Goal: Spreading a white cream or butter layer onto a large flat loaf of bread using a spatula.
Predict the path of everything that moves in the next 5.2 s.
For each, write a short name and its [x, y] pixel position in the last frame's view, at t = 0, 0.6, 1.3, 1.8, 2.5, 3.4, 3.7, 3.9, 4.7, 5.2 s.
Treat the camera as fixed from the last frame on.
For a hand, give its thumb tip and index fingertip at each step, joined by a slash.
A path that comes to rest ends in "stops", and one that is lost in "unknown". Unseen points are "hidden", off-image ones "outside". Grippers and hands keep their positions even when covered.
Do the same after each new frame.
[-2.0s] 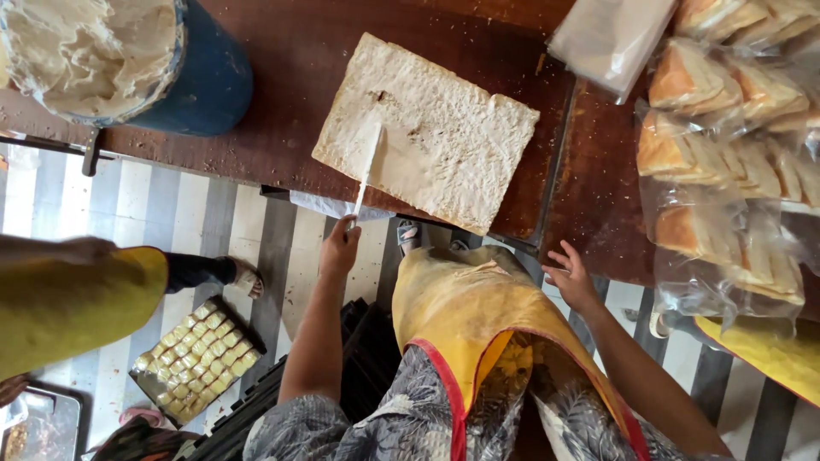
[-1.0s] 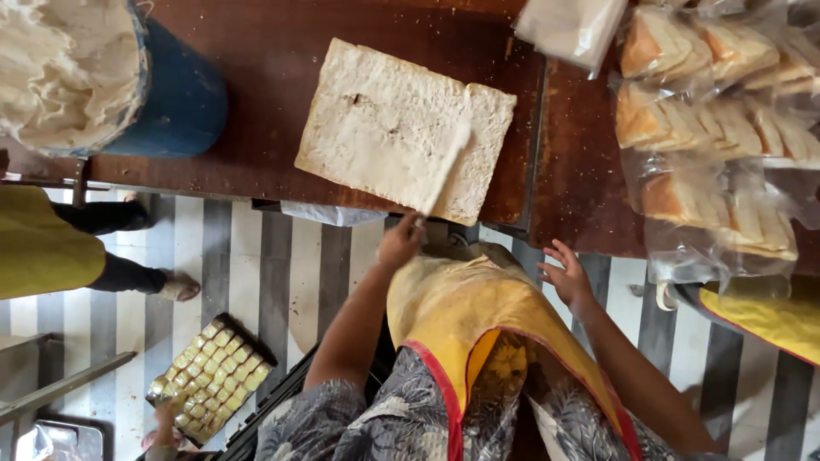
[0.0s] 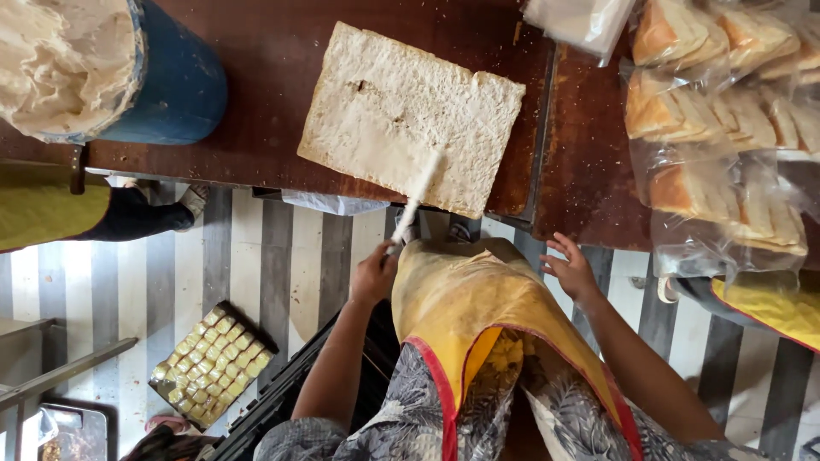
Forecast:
long spatula with black handle: [419, 195] [359, 186] [389, 184] [353, 155] [328, 157] [303, 167] [319, 185] [301, 184] [327, 175] [335, 163]
left hand: [396, 257]/[393, 242] [353, 244]/[348, 231] [376, 237]/[375, 224] [337, 210]/[337, 190] [286, 194]/[304, 175] [275, 223]/[283, 201] [289, 240]/[296, 221] [278, 245]/[281, 226] [292, 215]/[303, 194] [282, 199]/[297, 183]
right hand: [547, 254]/[556, 232] [553, 256]/[562, 233] [541, 244]/[549, 223] [518, 244]/[529, 225] [511, 260]/[523, 243] [508, 264]/[520, 249] [507, 242]/[519, 226] [502, 241]/[513, 223] [500, 246]/[515, 229] [504, 257]/[520, 242]

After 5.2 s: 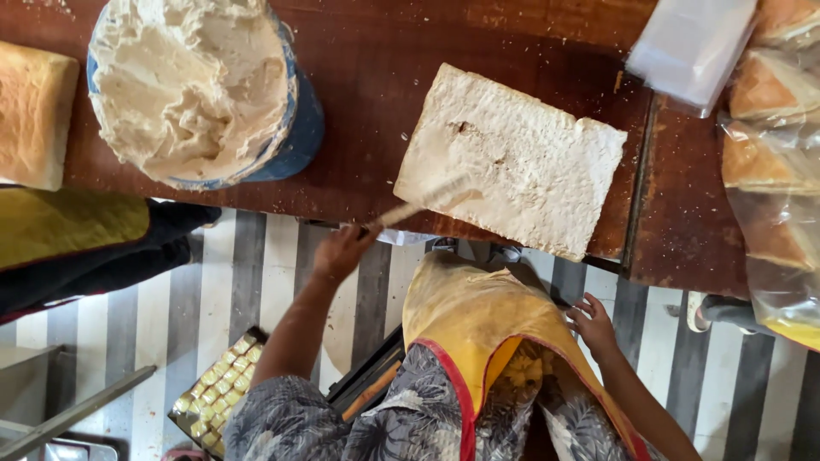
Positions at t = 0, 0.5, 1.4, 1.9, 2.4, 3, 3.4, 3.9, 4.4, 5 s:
long spatula with black handle: [416, 206] [369, 128] [424, 138] [429, 134] [464, 204] [433, 102] [472, 182] [415, 86] [452, 161] [375, 160]
left hand: [360, 239]/[377, 225] [335, 192]/[347, 168] [360, 186]/[386, 169] [366, 177]/[384, 160] [390, 229]/[415, 216] [374, 158]/[390, 136] [399, 208]/[425, 196] [363, 147]/[381, 124] [394, 201]/[409, 183] [379, 249]/[362, 225]
right hand: [572, 308]/[585, 291] [569, 305]/[583, 288] [569, 305]/[582, 290] [569, 304]/[583, 291] [566, 308]/[578, 294] [565, 312]/[577, 296] [566, 310]/[576, 296] [571, 315]/[582, 302] [581, 311]/[590, 297] [589, 328]/[588, 310]

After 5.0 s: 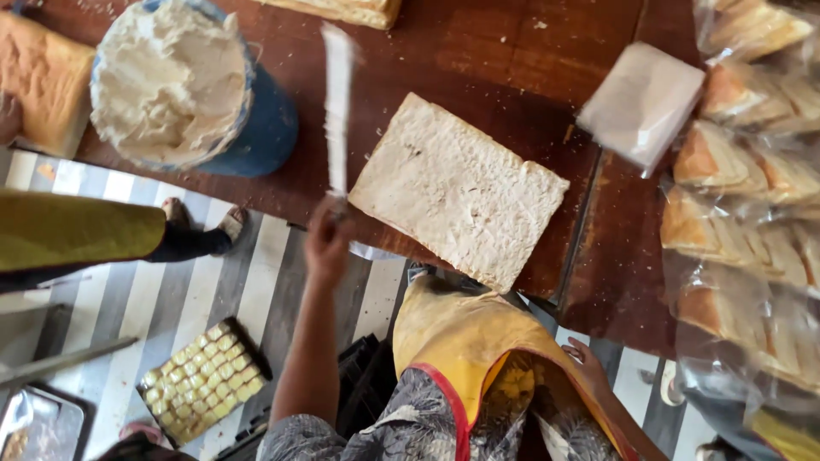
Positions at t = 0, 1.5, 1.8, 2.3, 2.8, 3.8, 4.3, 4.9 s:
long spatula with black handle: [337, 128] hidden hidden hidden hidden [275, 8] stops
thin pale golden bread sheet: [336, 8] [336, 8] [336, 8] outside outside [541, 85] [571, 40] [519, 111]
left hand: [347, 227]/[334, 202] outside outside outside outside outside outside/[475, 3] [419, 3]/[445, 15]
right hand: [563, 351]/[566, 335] outside outside outside outside [633, 77]/[612, 52] [627, 100]/[609, 69] [623, 152]/[593, 124]

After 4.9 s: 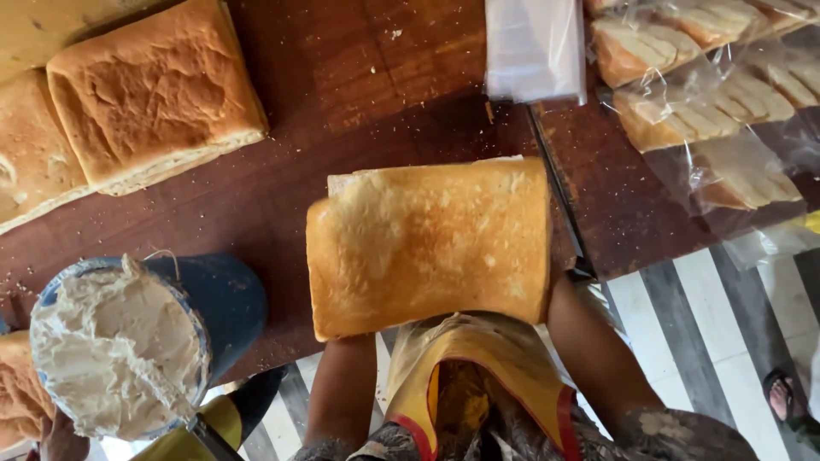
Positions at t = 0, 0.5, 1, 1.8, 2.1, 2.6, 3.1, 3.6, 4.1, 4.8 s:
thin pale golden bread sheet: [432, 246] [433, 240] [449, 234] [449, 222] [456, 226] [459, 229] [464, 244] [451, 248] [432, 228] [429, 227]
left hand: [293, 229]/[320, 214] [359, 207]/[380, 194] [318, 227]/[324, 210] [348, 277]/[342, 271] [358, 281]/[350, 282] [359, 212]/[345, 203] [358, 196]/[352, 198] [356, 225]/[349, 227] [357, 264]/[351, 265] [360, 282]/[355, 279]
right hand: [542, 195]/[501, 190] [526, 209]/[517, 197] [528, 266]/[544, 242] [543, 254]/[543, 243] [545, 263]/[553, 250] [501, 209]/[505, 188] [461, 188]/[465, 173] [501, 185]/[507, 170] [531, 221]/[538, 214] [539, 255]/[549, 248]

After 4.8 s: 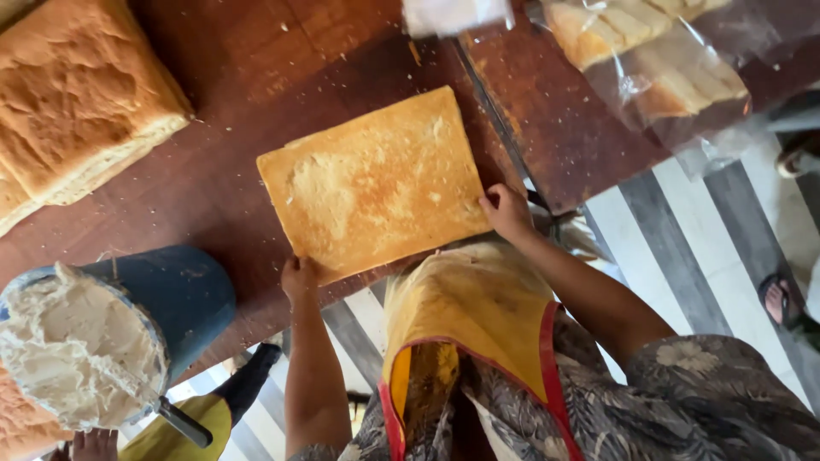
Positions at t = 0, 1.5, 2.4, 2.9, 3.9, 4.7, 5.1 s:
thin pale golden bread sheet: [374, 183] [429, 186] [429, 186] [429, 186] hidden hidden hidden
browned top half of loaf: [79, 92] [68, 87] [241, 111] [255, 100] [400, 170] [357, 123] [261, 15]
cut bottom half of loaf: [115, 164] [50, 158] [243, 173] [252, 172] [409, 244] [355, 220] [355, 220]
left hand: [304, 251]/[300, 249] [105, 105]/[125, 115] [217, 190]/[208, 198] [202, 164]/[195, 163] [323, 227]/[307, 221] [226, 153]/[220, 132] [193, 130]/[189, 129]
right hand: [480, 195]/[490, 186] [151, 77]/[165, 78] [322, 85]/[323, 92] [306, 84]/[309, 66] [478, 149]/[482, 133] [421, 53]/[418, 27] outside

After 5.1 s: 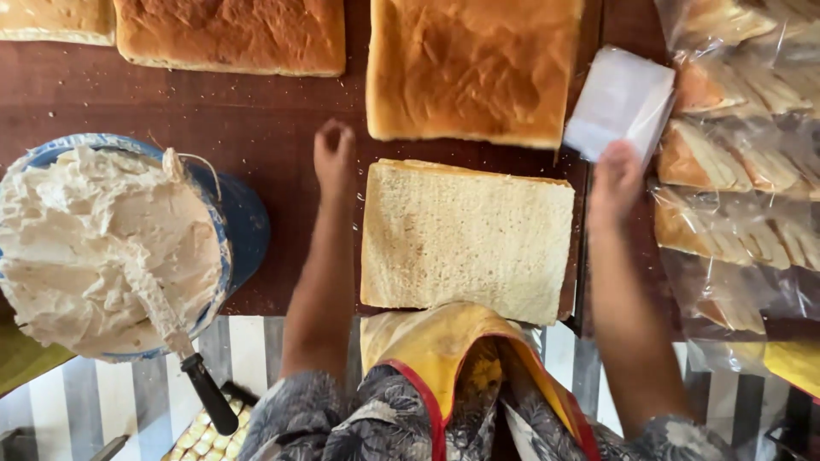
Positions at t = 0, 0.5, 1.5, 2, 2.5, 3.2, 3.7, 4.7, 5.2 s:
long spatula with black handle: [170, 328] [170, 328] [170, 328] [170, 328] [135, 310] [145, 292] [172, 317] [318, 240] [430, 264]
cut bottom half of loaf: [466, 241] [466, 247] [446, 248] [426, 293] [426, 293] [426, 293] [426, 293] [426, 293] [431, 297]
left hand: [351, 128]/[340, 120] [384, 206]/[369, 197] [347, 259]/[336, 252] [317, 336]/[298, 327] [153, 400]/[145, 383] [144, 388]/[131, 359] [198, 395]/[179, 369] [299, 302]/[300, 283] [419, 322]/[416, 306]
right hand: [602, 153]/[615, 144] [552, 231]/[571, 225] [531, 261]/[538, 255] [556, 266]/[566, 257] [560, 270]/[573, 262] [551, 268]/[560, 257] [528, 274]/[534, 263] [518, 299]/[525, 279] [500, 299]/[504, 278]

